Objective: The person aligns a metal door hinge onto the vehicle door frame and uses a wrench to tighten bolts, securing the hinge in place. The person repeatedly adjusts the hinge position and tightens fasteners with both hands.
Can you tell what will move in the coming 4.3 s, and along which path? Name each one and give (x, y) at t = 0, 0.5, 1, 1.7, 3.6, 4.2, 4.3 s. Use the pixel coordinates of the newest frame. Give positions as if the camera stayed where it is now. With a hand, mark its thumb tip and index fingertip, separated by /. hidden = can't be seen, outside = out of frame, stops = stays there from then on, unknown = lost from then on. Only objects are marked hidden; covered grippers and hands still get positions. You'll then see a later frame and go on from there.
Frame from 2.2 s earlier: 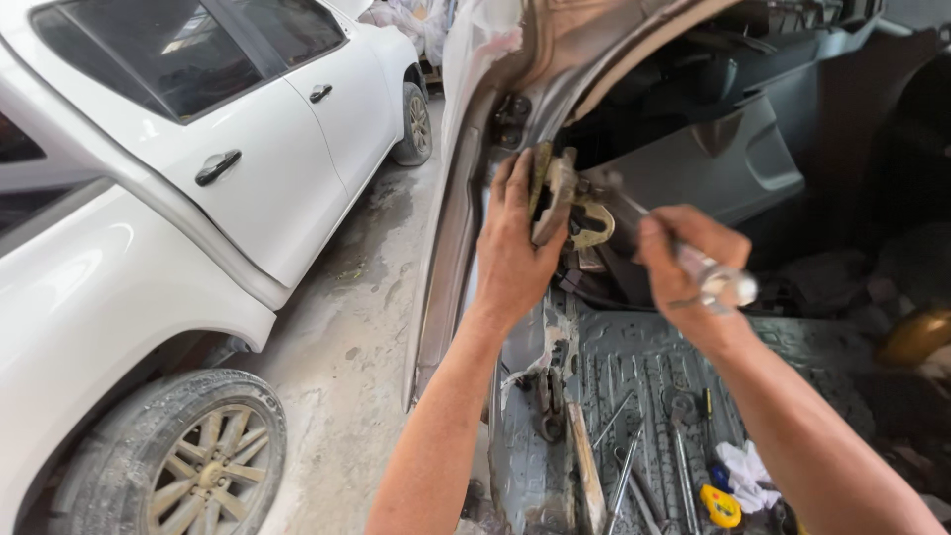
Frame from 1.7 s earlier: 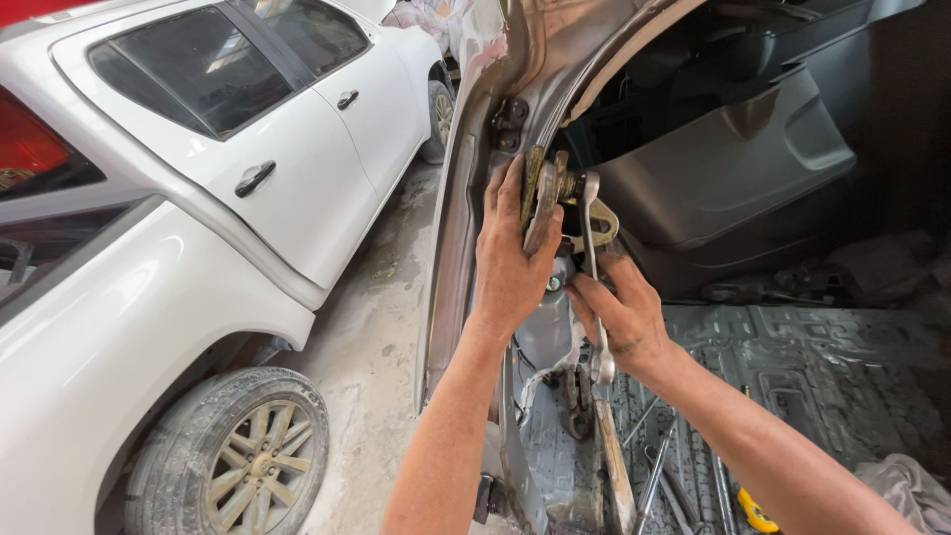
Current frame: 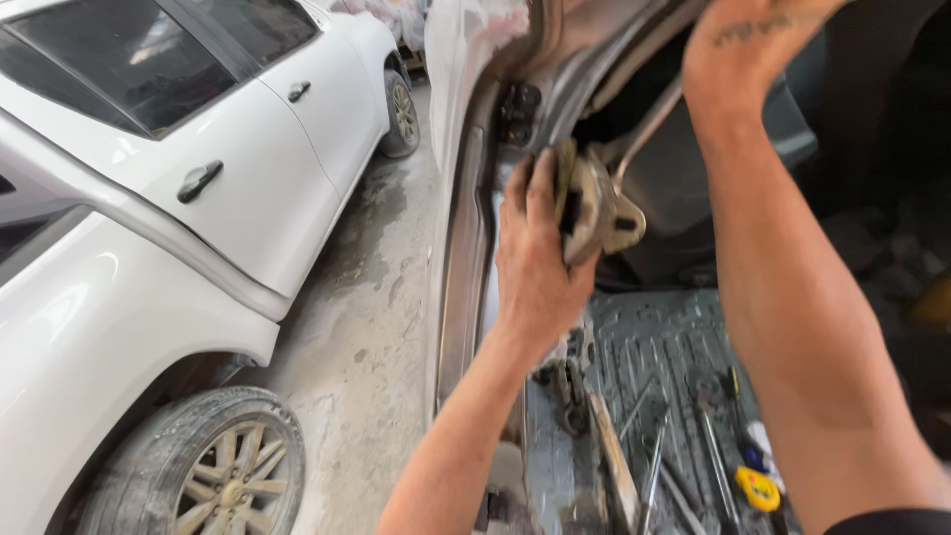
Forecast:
silver combination wrench: hidden (763, 164) (685, 348) (612, 348) hidden (558, 322) (560, 309)
left hand: (588, 230)/(539, 152) (582, 255)/(509, 194) (626, 326)/(663, 323) (598, 314)/(632, 307) (554, 360)/(545, 354) (574, 383)/(562, 377) (577, 387)/(567, 381)

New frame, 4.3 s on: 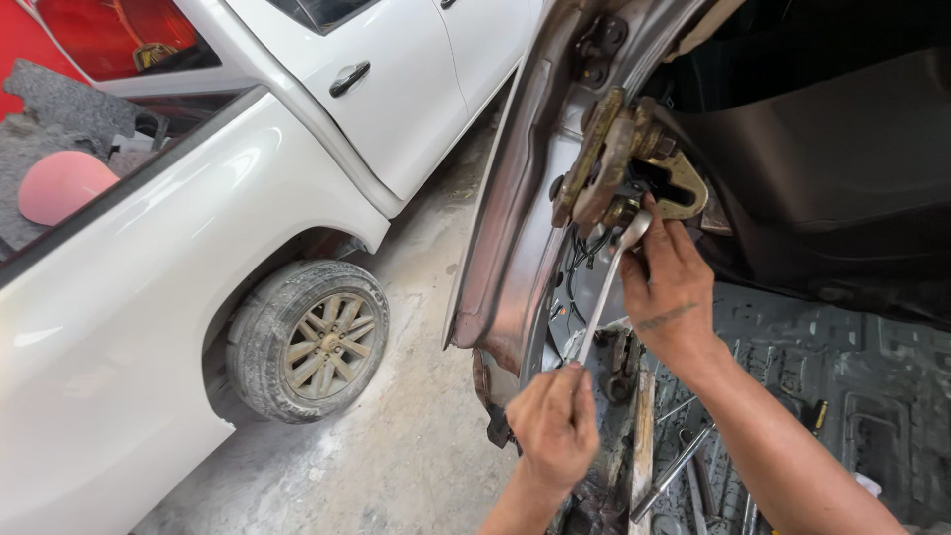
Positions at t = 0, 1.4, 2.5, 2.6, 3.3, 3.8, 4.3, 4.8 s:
silver combination wrench: (602, 297) (660, 230) (660, 397) (663, 391) (649, 341) (643, 312) (621, 303) (647, 306)
left hand: (592, 375)/(579, 366) (888, 126)/(781, 105) outside outside/(723, 532) (643, 443)/(630, 435) (647, 412)/(636, 404) (604, 372)/(597, 362) (628, 386)/(612, 374)
right hand: (637, 259)/(657, 204) (593, 262)/(627, 215) (651, 316)/(674, 275) (661, 312)/(686, 270) (700, 247)/(711, 211) (688, 223)/(707, 189) (676, 222)/(696, 181) (697, 221)/(693, 197)

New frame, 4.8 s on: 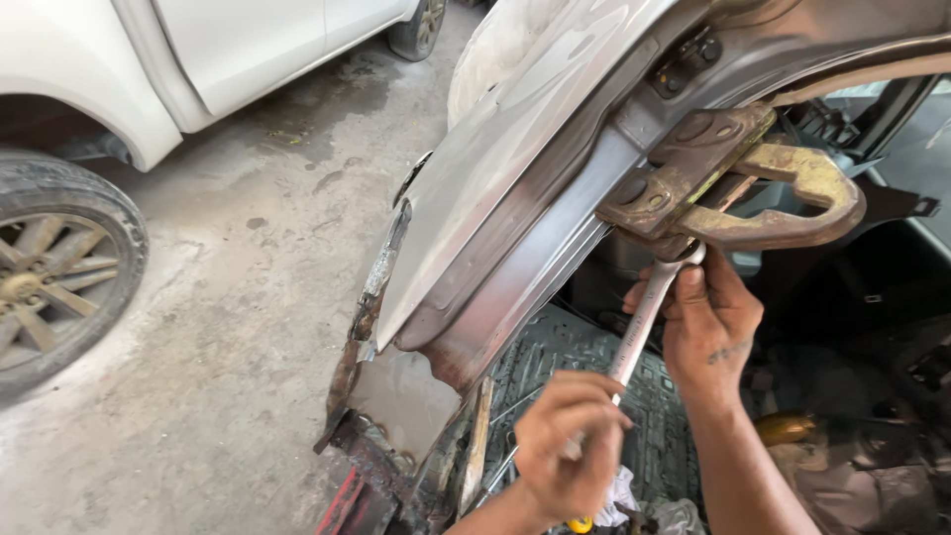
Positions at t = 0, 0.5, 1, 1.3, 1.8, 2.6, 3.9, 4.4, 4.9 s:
silver combination wrench: (635, 339) (662, 359) (655, 329) (736, 312) (780, 281) (610, 341) (644, 363) (622, 348) (590, 349)
left hand: (612, 420)/(610, 408) (751, 478)/(777, 462) (691, 486)/(704, 454) outside outside (569, 444)/(570, 413) (687, 484)/(690, 470) (623, 451)/(629, 445) (538, 393)/(554, 371)
right hand: (695, 269)/(674, 243) (676, 258)/(641, 256) (627, 287)/(634, 237) (597, 305)/(635, 257) (626, 275)/(646, 245) (611, 291)/(656, 253) (661, 286)/(682, 261) (644, 277)/(669, 250) (643, 280)/(674, 263)

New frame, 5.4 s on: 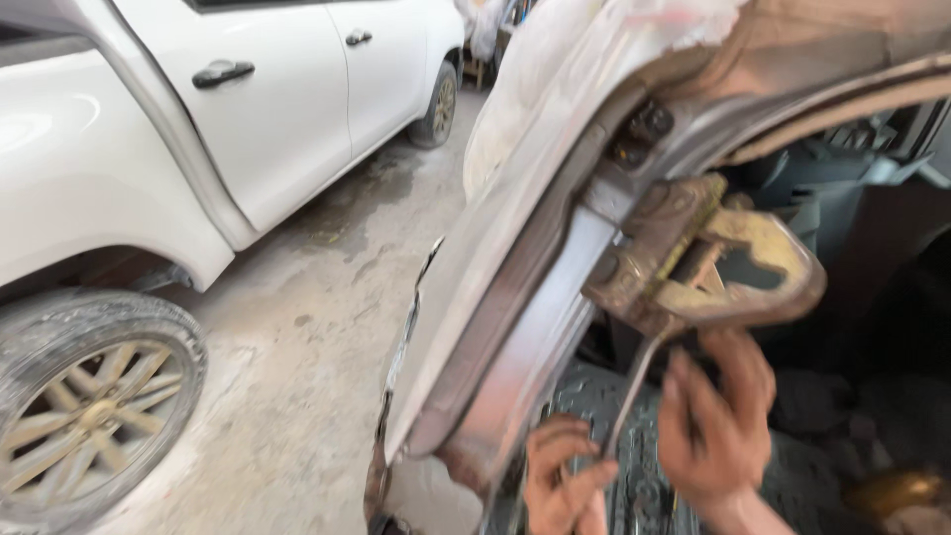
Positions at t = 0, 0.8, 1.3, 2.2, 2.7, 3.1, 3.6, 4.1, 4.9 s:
silver combination wrench: (624, 409) (637, 373) (580, 381) (748, 311) (669, 527) (575, 456) (617, 410) (643, 428) (527, 414)
left hand: (602, 478)/(597, 456) (581, 465)/(573, 457) (545, 418)/(535, 420) (876, 362)/(874, 367) outside outside outside outside unknown
right hand: (654, 390)/(670, 372) (605, 469)/(602, 455) (558, 444)/(561, 451) (670, 360)/(677, 333) (634, 471)/(668, 399) (628, 396)/(588, 361) (639, 367)/(637, 303) (654, 358)/(606, 334) (508, 495)/(501, 471)

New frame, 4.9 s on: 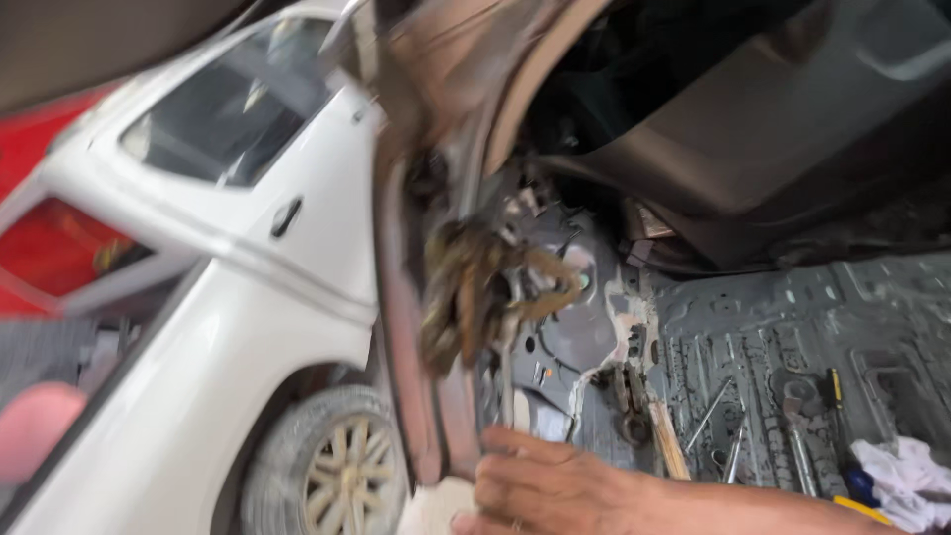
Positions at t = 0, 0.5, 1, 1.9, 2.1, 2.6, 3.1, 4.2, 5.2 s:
silver combination wrench: (505, 416) (504, 388) (503, 347) (522, 378) (529, 368) (511, 363) (513, 361) (537, 364) (531, 361)

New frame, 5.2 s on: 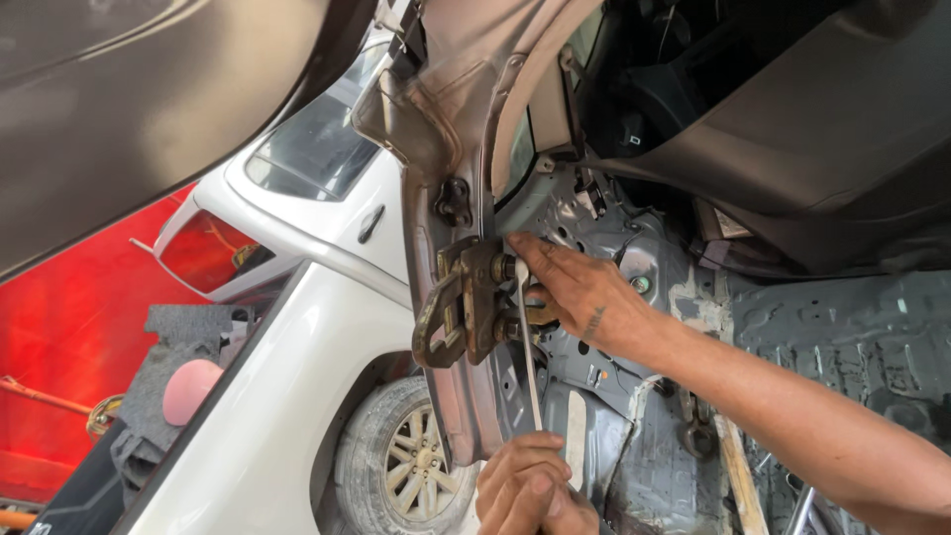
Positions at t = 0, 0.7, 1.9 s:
silver combination wrench: (529, 364) (513, 331) (467, 217)
left hand: (527, 490)/(519, 466) (512, 414)/(509, 395) (352, 84)/(336, 62)
right hand: (528, 296)/(515, 233) (521, 289)/(521, 225) (496, 305)/(499, 250)

